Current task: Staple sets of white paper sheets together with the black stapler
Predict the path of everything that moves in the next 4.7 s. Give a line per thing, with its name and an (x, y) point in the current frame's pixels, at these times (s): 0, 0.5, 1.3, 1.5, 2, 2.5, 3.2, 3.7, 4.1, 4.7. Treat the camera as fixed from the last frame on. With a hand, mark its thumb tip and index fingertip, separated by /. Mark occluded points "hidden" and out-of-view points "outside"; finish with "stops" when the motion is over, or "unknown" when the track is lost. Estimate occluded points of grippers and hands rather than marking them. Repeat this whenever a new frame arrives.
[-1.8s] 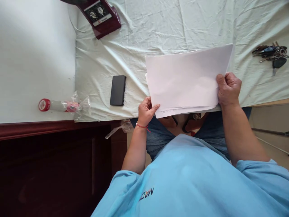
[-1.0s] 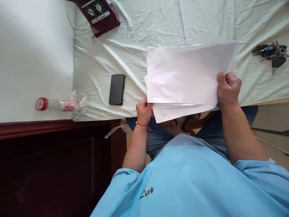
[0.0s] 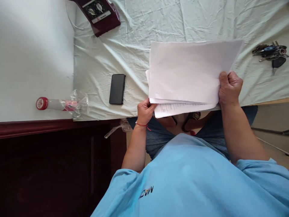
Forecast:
stack of white paper sheets: (189, 76) (189, 77) (188, 78) (188, 78) (187, 77) (188, 78) (177, 42) (181, 66) (185, 72) (195, 76)
left hand: (160, 103)/(158, 102) (155, 99)/(151, 109) (153, 96)/(149, 107) (152, 96)/(149, 107) (151, 96)/(148, 108) (151, 93)/(151, 104) (136, 79)/(133, 76) (150, 86)/(147, 85) (155, 94)/(148, 85) (157, 94)/(154, 95)

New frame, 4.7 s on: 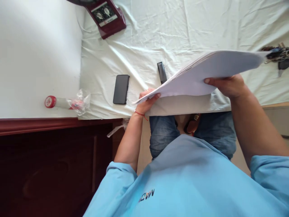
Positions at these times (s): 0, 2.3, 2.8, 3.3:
stack of white paper sheets: (199, 75) (202, 91) stops
left hand: (160, 94)/(157, 94) (160, 82)/(160, 81) (163, 85)/(163, 88) (162, 84)/(163, 86)
right hand: (204, 81)/(211, 72) (227, 78)/(230, 82) (228, 77)/(231, 85) (226, 78)/(231, 85)

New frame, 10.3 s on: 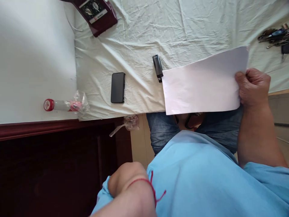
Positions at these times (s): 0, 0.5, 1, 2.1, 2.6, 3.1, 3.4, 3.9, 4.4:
stack of white paper sheets: (204, 85) (192, 91) (183, 81) (186, 75) (188, 73) stops
right hand: (236, 74)/(236, 79) (225, 78)/(224, 80) (209, 72)/(211, 73) (218, 66)/(218, 66) (218, 65)/(218, 61) (220, 65)/(219, 60) stops

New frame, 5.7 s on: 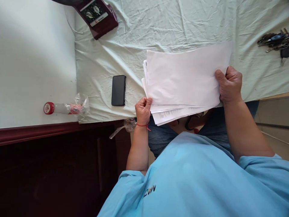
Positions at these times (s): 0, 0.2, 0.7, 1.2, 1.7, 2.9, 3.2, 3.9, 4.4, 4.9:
stack of white paper sheets: (185, 82) (185, 83) (182, 80) (187, 66) (192, 65) (190, 81) (194, 95) (198, 100) (198, 102) (200, 101)
left hand: (152, 97)/(149, 106) (154, 100)/(152, 102) (153, 91)/(153, 94) (147, 84)/(145, 81) (149, 93)/(146, 85) (156, 91)/(160, 97) (157, 88)/(155, 94) (161, 92)/(163, 94) (164, 95)/(164, 100) (162, 95)/(162, 98)
right hand: (215, 72)/(216, 75) (215, 71)/(214, 74) (207, 75)/(208, 68) (224, 67)/(224, 59) (212, 73)/(214, 57) (213, 71)/(214, 65) (211, 82)/(214, 82) (215, 80)/(216, 82) (217, 76)/(220, 82) (222, 76)/(221, 79)

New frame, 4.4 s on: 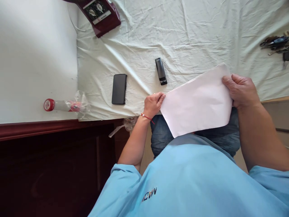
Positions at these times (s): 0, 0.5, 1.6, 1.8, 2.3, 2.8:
stack of white paper sheets: (199, 103) (200, 101) (200, 94) stops
left hand: (165, 95)/(165, 100) (162, 95)/(163, 98) (163, 85)/(161, 88) (163, 85)/(160, 89) (162, 84)/(161, 87) (162, 84)/(161, 87)
right hand: (219, 77)/(221, 83) (224, 77)/(223, 80) (226, 71)/(228, 77) stops

